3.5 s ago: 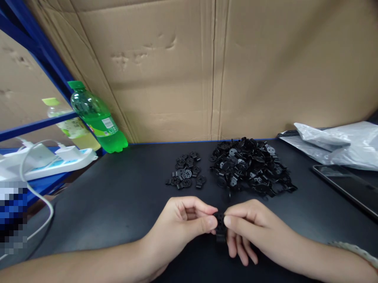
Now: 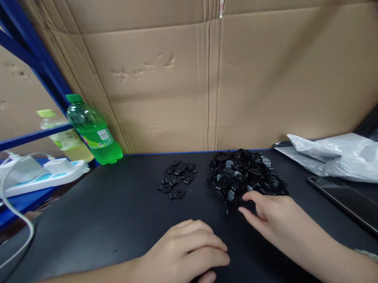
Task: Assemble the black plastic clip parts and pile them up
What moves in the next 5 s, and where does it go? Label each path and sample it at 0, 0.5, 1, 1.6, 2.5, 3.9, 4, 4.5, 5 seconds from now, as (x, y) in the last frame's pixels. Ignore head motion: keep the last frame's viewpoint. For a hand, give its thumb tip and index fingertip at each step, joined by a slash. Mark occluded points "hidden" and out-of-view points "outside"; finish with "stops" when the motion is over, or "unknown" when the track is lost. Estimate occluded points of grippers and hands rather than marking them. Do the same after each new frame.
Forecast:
black plastic clip: (234, 207) (225, 217) (220, 238) (214, 238) (217, 242) (166, 181) (167, 181) hidden hidden
left hand: (217, 279)/(242, 272) (200, 239)/(215, 235) (218, 259)/(218, 223) (208, 248)/(210, 246) (221, 245)/(213, 254) (174, 179)/(177, 175) (174, 180)/(180, 174) (204, 245)/(222, 245) (204, 242)/(226, 236)
right hand: (242, 209)/(241, 207) (235, 218)/(238, 225) (219, 229)/(217, 228) (215, 225)/(213, 238) (215, 238)/(224, 251) (214, 240)/(216, 254) (217, 249)/(219, 263) (268, 204)/(268, 205) (271, 190)/(269, 198)

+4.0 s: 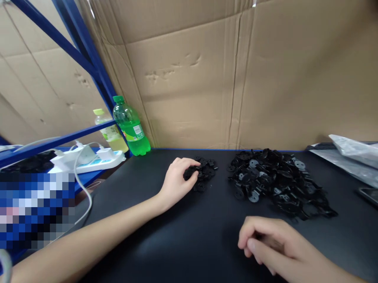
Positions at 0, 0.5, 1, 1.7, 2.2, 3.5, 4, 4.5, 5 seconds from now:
black plastic clip: hidden (301, 206) (301, 201) (256, 233) (245, 237) (248, 244) hidden hidden hidden
left hand: (197, 173)/(202, 168) (228, 234)/(246, 238) (228, 232)/(252, 230) (246, 257)/(252, 221) (253, 263)/(245, 234) (256, 244)/(254, 239) (203, 176)/(209, 174) (211, 196)/(223, 190) (222, 229)/(249, 231)
right hand: (241, 240)/(243, 254) (301, 208)/(300, 209) (305, 193)/(302, 201) (251, 224)/(252, 236) (247, 239)/(253, 259) (241, 232)/(249, 259) (243, 236)/(244, 253) unknown

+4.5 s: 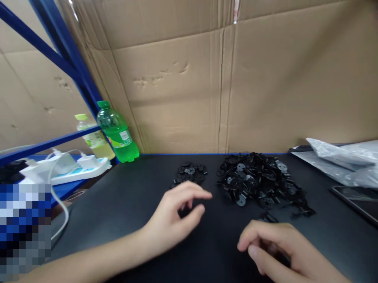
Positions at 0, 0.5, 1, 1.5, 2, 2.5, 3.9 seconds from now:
black plastic clip: (269, 218) (267, 221) (264, 217) (228, 229) (230, 244) (233, 245) hidden
left hand: (200, 204)/(211, 197) (211, 237)/(236, 238) (212, 240)/(236, 242) (236, 261)/(229, 219) (231, 249)/(238, 232) (233, 250)/(235, 234) (170, 152)/(173, 149)

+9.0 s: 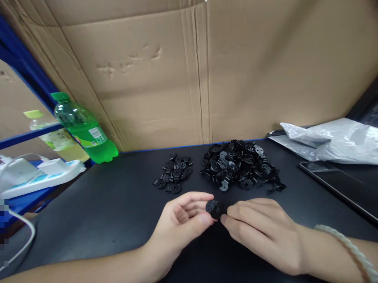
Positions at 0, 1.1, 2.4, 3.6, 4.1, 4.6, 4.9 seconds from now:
black plastic clip: (215, 210) (217, 218) hidden hidden hidden hidden hidden
black plastic clip: hidden hidden hidden hidden hidden (264, 180) (255, 178)
left hand: (216, 217)/(214, 200) (219, 215)/(209, 214) (175, 161)/(175, 159) (202, 234)/(217, 230) (205, 230)/(217, 228) (204, 234)/(218, 233) (205, 233)/(217, 233)
right hand: (237, 228)/(225, 231) (218, 212)/(229, 234) (218, 214)/(219, 229) (253, 169)/(248, 171) (258, 180)/(256, 184) (260, 181)/(257, 185) (250, 169)/(256, 176)

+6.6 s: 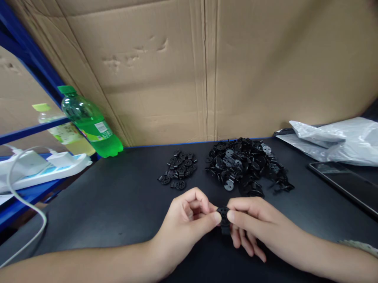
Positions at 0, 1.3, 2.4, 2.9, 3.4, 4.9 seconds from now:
black plastic clip: hidden hidden (247, 179) (229, 217) (224, 210) (212, 196)
left hand: (227, 216)/(207, 216) (189, 174)/(194, 171) (217, 209)/(220, 197) (227, 217)/(217, 213) (223, 208)/(220, 209) (214, 189)/(212, 191)
right hand: (222, 215)/(234, 231) (230, 235)/(228, 248) (248, 179)/(252, 179) (227, 207)/(230, 210) (231, 206)/(232, 209) (212, 191)/(219, 205)

